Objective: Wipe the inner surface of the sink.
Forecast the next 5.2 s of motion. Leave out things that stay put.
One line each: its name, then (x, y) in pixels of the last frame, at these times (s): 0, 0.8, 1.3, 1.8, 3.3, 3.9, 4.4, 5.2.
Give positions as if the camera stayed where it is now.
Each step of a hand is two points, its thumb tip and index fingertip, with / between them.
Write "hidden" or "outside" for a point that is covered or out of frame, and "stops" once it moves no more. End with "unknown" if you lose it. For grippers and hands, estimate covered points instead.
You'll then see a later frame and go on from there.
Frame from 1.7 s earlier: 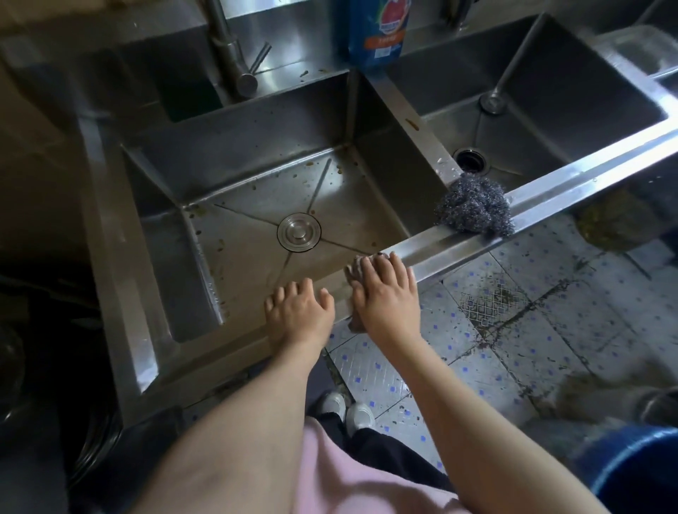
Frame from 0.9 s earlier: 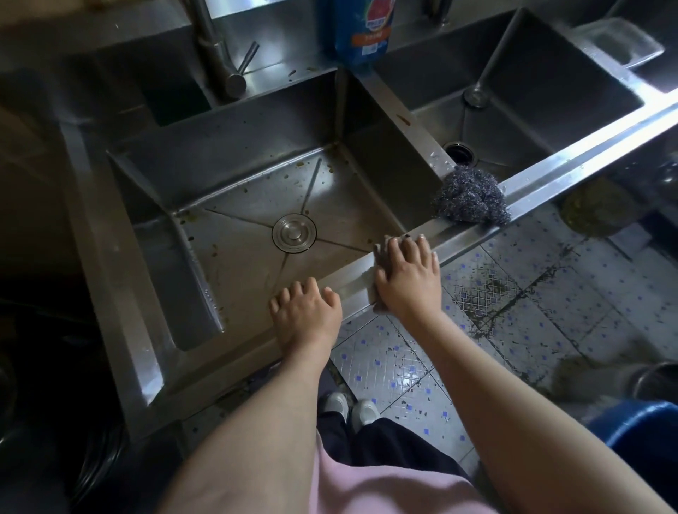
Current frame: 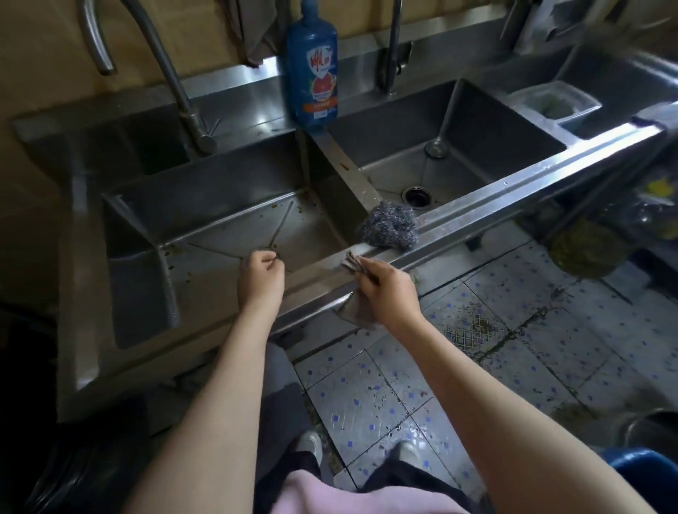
small gray cleaning cloth: (357, 291) (444, 216) (399, 166) (378, 180) (347, 189) (340, 176) (340, 179) (331, 161)
left hand: (274, 260)/(276, 254) (359, 222)/(362, 218) (340, 192)/(344, 187) (359, 202)/(361, 204) (364, 221)/(370, 235) (364, 221)/(371, 235) (364, 220)/(372, 230) (347, 174)/(346, 170)
right hand: (358, 275)/(357, 257) (441, 196)/(433, 182) (396, 144)/(389, 138) (367, 159)/(359, 155) (345, 187)/(342, 167) (338, 173)/(335, 156) (339, 175)/(336, 157) (329, 157)/(323, 144)

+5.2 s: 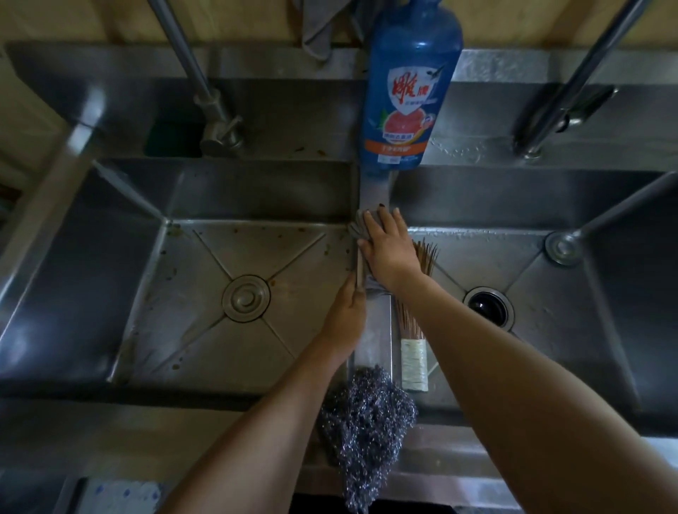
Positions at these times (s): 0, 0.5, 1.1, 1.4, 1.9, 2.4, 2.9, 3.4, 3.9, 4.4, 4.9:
small gray cleaning cloth: (363, 238) (364, 259) (364, 201) (365, 208) (364, 220) (365, 202) (363, 213) (367, 217) (404, 280) (382, 283) (230, 352)
left hand: (364, 282)/(374, 267) (363, 280)/(363, 261) (359, 285)/(353, 278) (359, 286)/(360, 289) (356, 287)/(363, 302) (357, 286)/(357, 286) (356, 285)/(360, 292) (355, 284)/(356, 288) (342, 277)/(337, 277) (274, 308)/(266, 289) (34, 381)/(31, 344)
right hand: (361, 236)/(367, 207) (358, 251)/(369, 224) (364, 193)/(371, 172) (364, 197)/(372, 175) (364, 213)/(375, 189) (366, 197)/(376, 176) (365, 207)/(374, 184) (366, 213)/(376, 188) (411, 249)/(414, 225) (387, 252)/(395, 216) (217, 326)/(247, 277)

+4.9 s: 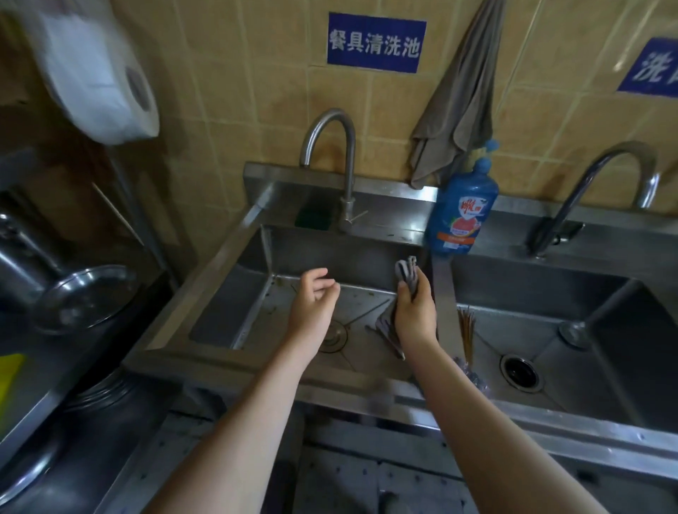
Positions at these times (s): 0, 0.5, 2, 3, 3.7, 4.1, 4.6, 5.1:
small gray cleaning cloth: (398, 302) (378, 291) (364, 225) (392, 231) (381, 230) (407, 234) (374, 231) (399, 232)
left hand: (335, 281)/(330, 269) (317, 264)/(317, 256) (348, 235)/(340, 221) (343, 244)/(343, 230) stops
right hand: (403, 281)/(413, 264) (383, 271)/(396, 259) (361, 232)/(371, 216) (389, 231)/(397, 226) (378, 232)/(383, 225) (401, 237)/(410, 231) (373, 234)/(378, 227) (395, 234)/(404, 228)

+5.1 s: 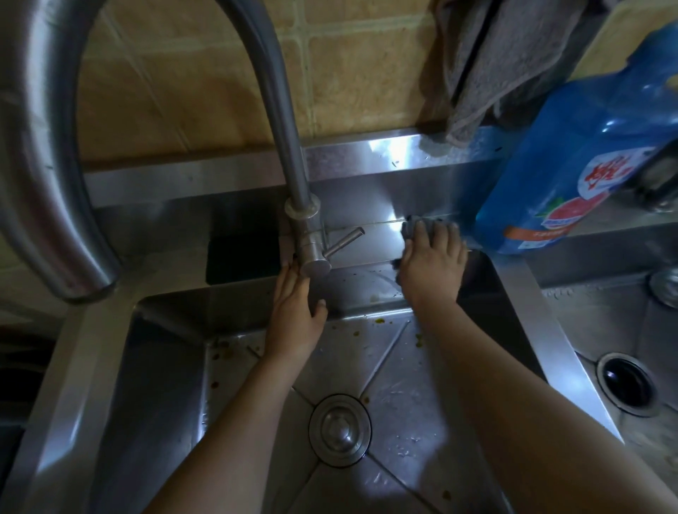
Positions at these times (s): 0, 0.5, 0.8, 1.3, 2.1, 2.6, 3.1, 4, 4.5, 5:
small gray cleaning cloth: (415, 231) (386, 245) (433, 237) (427, 239) (420, 239) (419, 247) (423, 337) (299, 465) (254, 468) (240, 424)
left hand: (321, 296)/(310, 257) (325, 312)/(315, 277) (387, 297)/(382, 273) (381, 251)/(347, 237) (379, 258)/(347, 236) (374, 267)/(351, 236) (345, 359)/(335, 326) (220, 474)/(209, 442) (217, 482)/(218, 462) (243, 486)/(233, 457)
right hand: (411, 240)/(421, 218) (386, 256)/(386, 229) (435, 248)/(439, 223) (424, 246)/(430, 222) (418, 245)/(422, 223) (419, 255)/(421, 229) (421, 325)/(415, 300) (293, 457)/(289, 427) (241, 462)/(241, 446) (240, 435)/(234, 407)

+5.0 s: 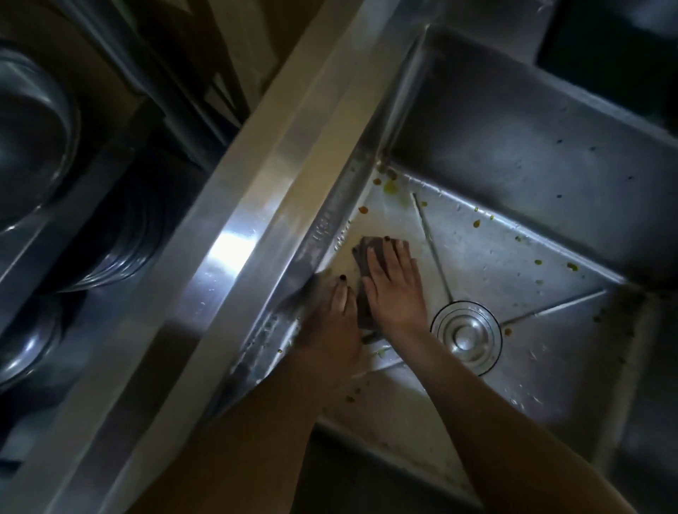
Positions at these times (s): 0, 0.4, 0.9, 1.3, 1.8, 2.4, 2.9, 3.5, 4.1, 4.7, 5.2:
small gray cleaning cloth: (371, 265) (373, 274) (381, 236) (385, 279) (393, 241) (421, 260) (428, 252) (394, 208) (433, 238) (446, 247) (458, 233)
left hand: (358, 323)/(353, 290) (369, 326)/(361, 278) (348, 326)/(351, 278) (363, 323)/(353, 277) (353, 326)/(353, 275) (398, 293)/(393, 253) (409, 268)/(394, 243) (404, 271)/(390, 244) (408, 267)/(391, 244) stops
right hand: (367, 275)/(371, 246) (369, 286)/(370, 259) (377, 248)/(379, 220) (381, 292)/(386, 265) (387, 251)/(393, 221) (423, 267)/(424, 237) (424, 260)/(423, 235) (396, 215)/(394, 191) (427, 250)/(431, 226) (436, 259)/(449, 232) (454, 237)/(473, 213)

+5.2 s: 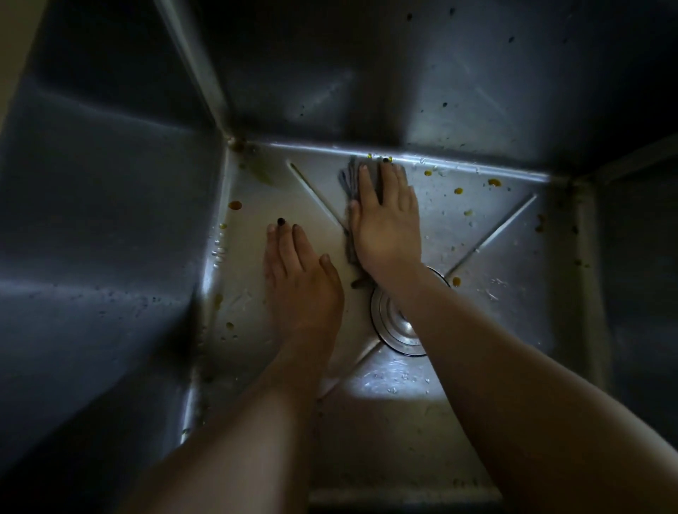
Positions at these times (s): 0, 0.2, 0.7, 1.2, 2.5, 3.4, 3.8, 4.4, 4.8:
small gray cleaning cloth: (360, 191) (364, 184) (373, 220) (374, 177) (391, 234) (407, 230) (449, 256) (438, 197) (446, 186)
left hand: (318, 256)/(289, 226) (318, 255)/(289, 225) (321, 255)/(289, 221) (326, 256)/(290, 223) (331, 254)/(289, 222) (337, 254)/(291, 218) (385, 243)/(363, 202) (405, 240)/(388, 203) (409, 243)/(389, 202)
right hand: (357, 198)/(367, 162) (359, 192)/(371, 156) (365, 238)/(374, 197) (362, 194)/(375, 156) (380, 264)/(388, 222) (400, 254)/(400, 211) (445, 275)/(444, 240) (433, 212)/(436, 178) (439, 200)/(444, 172)

